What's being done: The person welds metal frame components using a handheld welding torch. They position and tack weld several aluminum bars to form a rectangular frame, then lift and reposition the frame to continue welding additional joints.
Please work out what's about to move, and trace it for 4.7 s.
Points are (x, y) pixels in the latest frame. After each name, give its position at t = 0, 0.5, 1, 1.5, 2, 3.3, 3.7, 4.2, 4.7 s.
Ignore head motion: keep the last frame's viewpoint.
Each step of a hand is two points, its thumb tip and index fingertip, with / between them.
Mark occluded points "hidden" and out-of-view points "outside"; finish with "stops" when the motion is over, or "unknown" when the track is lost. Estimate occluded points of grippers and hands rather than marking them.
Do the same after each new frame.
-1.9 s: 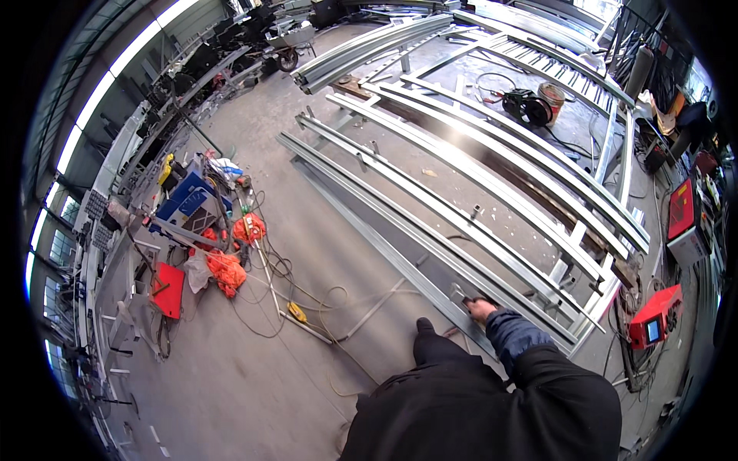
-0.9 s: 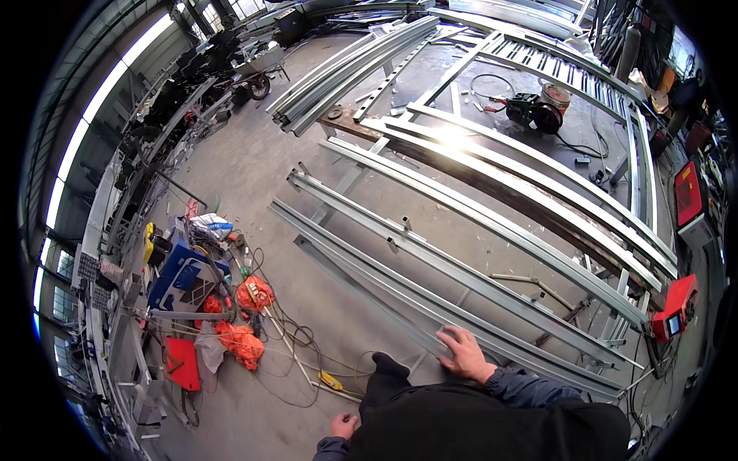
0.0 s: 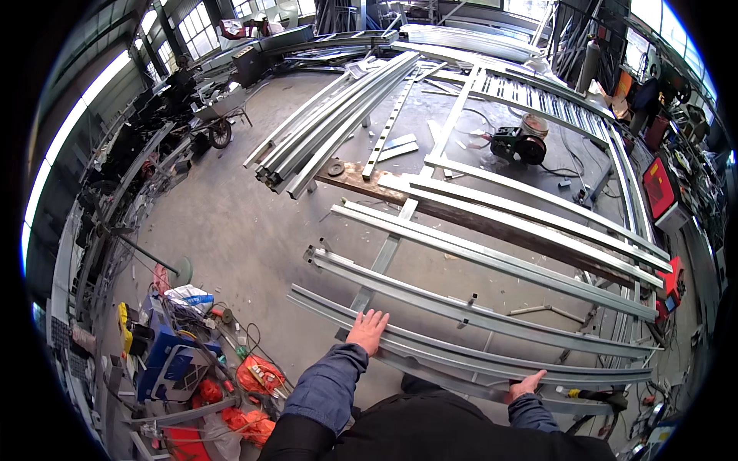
welded metal rail assembly: (450, 358) (440, 368) (356, 344) (352, 287) (317, 185) (338, 112) (341, 117) (352, 115) (352, 115)
left hand: (376, 337)/(386, 313) (360, 340)/(369, 325) (253, 308)/(254, 294) (224, 304)/(220, 289) (196, 273)/(190, 266) (271, 158)/(266, 148) (316, 124)/(313, 111) (323, 142)/(324, 132) (310, 170)/(320, 157)
right hand: (548, 370)/(528, 364) (545, 377)/(528, 372) (429, 359)/(415, 344) (335, 253)/(323, 250) (277, 190)/(277, 201) (291, 139)/(302, 145) (312, 153)/(322, 156) (303, 159)/(316, 162) (281, 198)/(291, 205)

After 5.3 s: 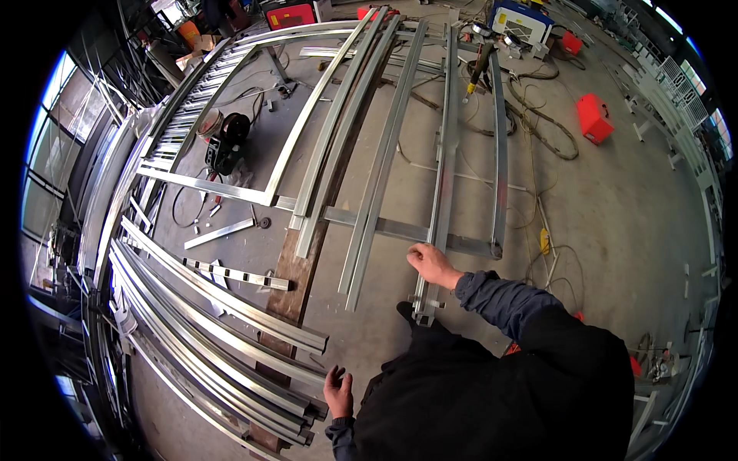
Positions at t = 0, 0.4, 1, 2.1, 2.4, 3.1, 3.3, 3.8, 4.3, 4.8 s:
metal channel bar: (340, 133) (340, 133) (339, 134) (380, 143) (405, 144) (445, 145) (449, 146) (442, 168) (443, 172) (445, 174)
left hand: (348, 375)/(336, 365) (357, 307)/(331, 285) (313, 258)/(289, 244) (379, 337)/(367, 329) (379, 340)/(373, 340) (415, 324)/(404, 322) (426, 320)/(414, 308) (398, 334)/(390, 332) (385, 357)/(378, 352) (375, 336)/(370, 333)
right hand: (408, 258)/(409, 253) (383, 278)/(387, 274) (403, 259)/(402, 255) (367, 196)/(369, 199) (386, 197)/(389, 203) (423, 185)/(426, 190) (432, 186)/(437, 189) (436, 196)/(447, 190) stops

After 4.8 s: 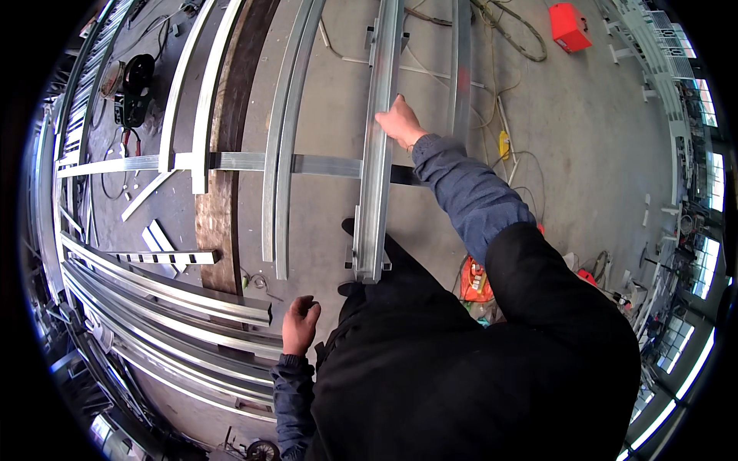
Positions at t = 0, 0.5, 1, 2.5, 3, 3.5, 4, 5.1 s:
metal channel bar: (386, 81) (388, 71) (393, 61) (396, 79) stops
square metal tube: (287, 98) (287, 98) (287, 98) (258, 13) (267, 40) (344, 20) (383, 38) (364, 69)
left hand: (317, 306)/(312, 299) (312, 294)/(309, 288) (275, 235)/(263, 227) (299, 279)/(288, 280) (311, 296)/(301, 297) (323, 292)/(309, 281) (356, 299)/(357, 296) (348, 285)/(339, 271)
right hand: (380, 113)/(392, 103) (384, 116)/(398, 104) (390, 112)/(403, 102) (246, 108)/(252, 111) (258, 226)/(265, 232) (298, 163)/(296, 167) (345, 107)/(350, 113) (364, 208)/(363, 192)

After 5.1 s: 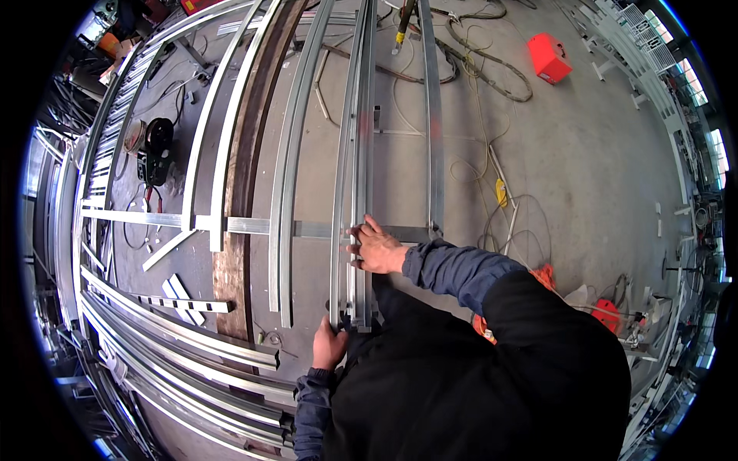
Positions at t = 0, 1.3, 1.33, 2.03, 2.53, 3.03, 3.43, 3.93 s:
square metal tube: (344, 144) (353, 158) (354, 158) (357, 141) stops
left hand: (342, 331)/(335, 319) (351, 316)/(344, 300) (351, 315)/(344, 299) (355, 302)/(345, 293) (354, 303)/(347, 299) (356, 298)/(351, 285) (357, 296)/(350, 276) (358, 295)/(347, 274)
right hand: (355, 264)/(355, 250) (362, 251)/(343, 233) (362, 251)/(344, 233) (359, 255)/(344, 237) (358, 255)/(344, 238) (356, 263)/(344, 248) (359, 254)/(366, 247) (366, 268)/(370, 257)

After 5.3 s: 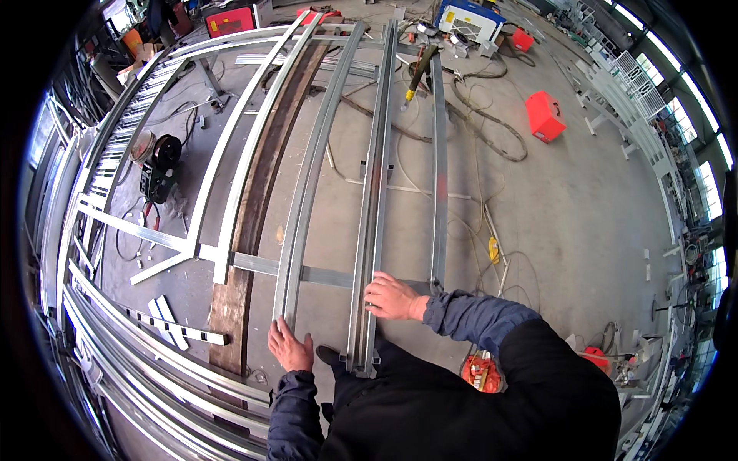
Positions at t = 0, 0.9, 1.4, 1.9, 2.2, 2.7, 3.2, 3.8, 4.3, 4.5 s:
square metal tube: (314, 179) (335, 178) (358, 168) (377, 171) (381, 165) (376, 170) (374, 167) (378, 167) (369, 177) (355, 182)
left hand: (306, 337)/(280, 317) (326, 374)/(304, 347) (343, 365)/(323, 339) (362, 356)/(345, 325) (370, 353)/(352, 322) (363, 351)/(344, 319) (360, 355)/(337, 318) (362, 357)/(340, 318) (344, 378)/(327, 351) (325, 410)/(307, 382)
right hand: (369, 310)/(370, 301) (308, 239)/(319, 239) (333, 227)/(343, 225) (356, 218)/(372, 213) (358, 224)/(387, 197) (348, 225)/(374, 203) (351, 221)/(370, 208) (356, 215)/(384, 199) (341, 249)/(370, 223) (323, 278)/(351, 244)

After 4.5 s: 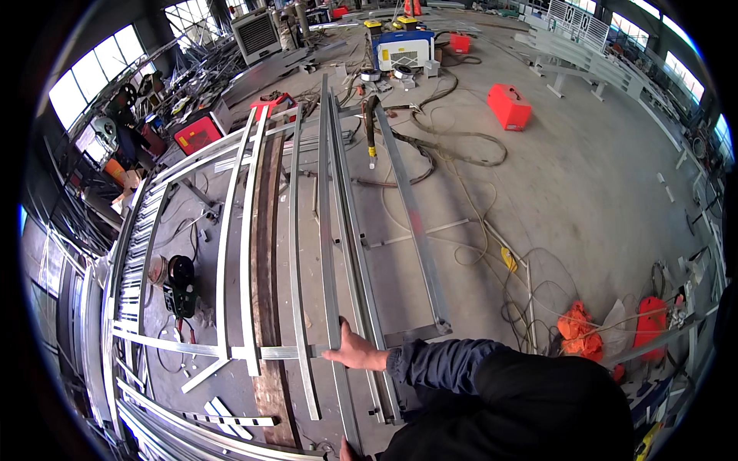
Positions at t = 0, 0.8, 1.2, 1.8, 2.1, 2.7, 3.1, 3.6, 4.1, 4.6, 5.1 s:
square metal tube: (327, 265) (337, 329) (335, 308) (348, 280) (342, 275) (344, 283) (354, 283) (349, 284) (345, 261) (343, 238) (342, 227)
left hand: (368, 459)/(345, 439) outside outside outside outside outside outside outside outside/(373, 450) (390, 435)/(363, 415) (386, 408)/(359, 385)
right hand: (326, 352)/(345, 316) (327, 394)/(348, 348) (318, 314)/(340, 269) (343, 336)/(358, 291) (335, 334)/(350, 291) (338, 337)/(354, 291) (348, 339)/(365, 297) (345, 335)/(364, 294) (337, 289)/(354, 253) (335, 253)/(351, 222) (332, 237)/(348, 209)

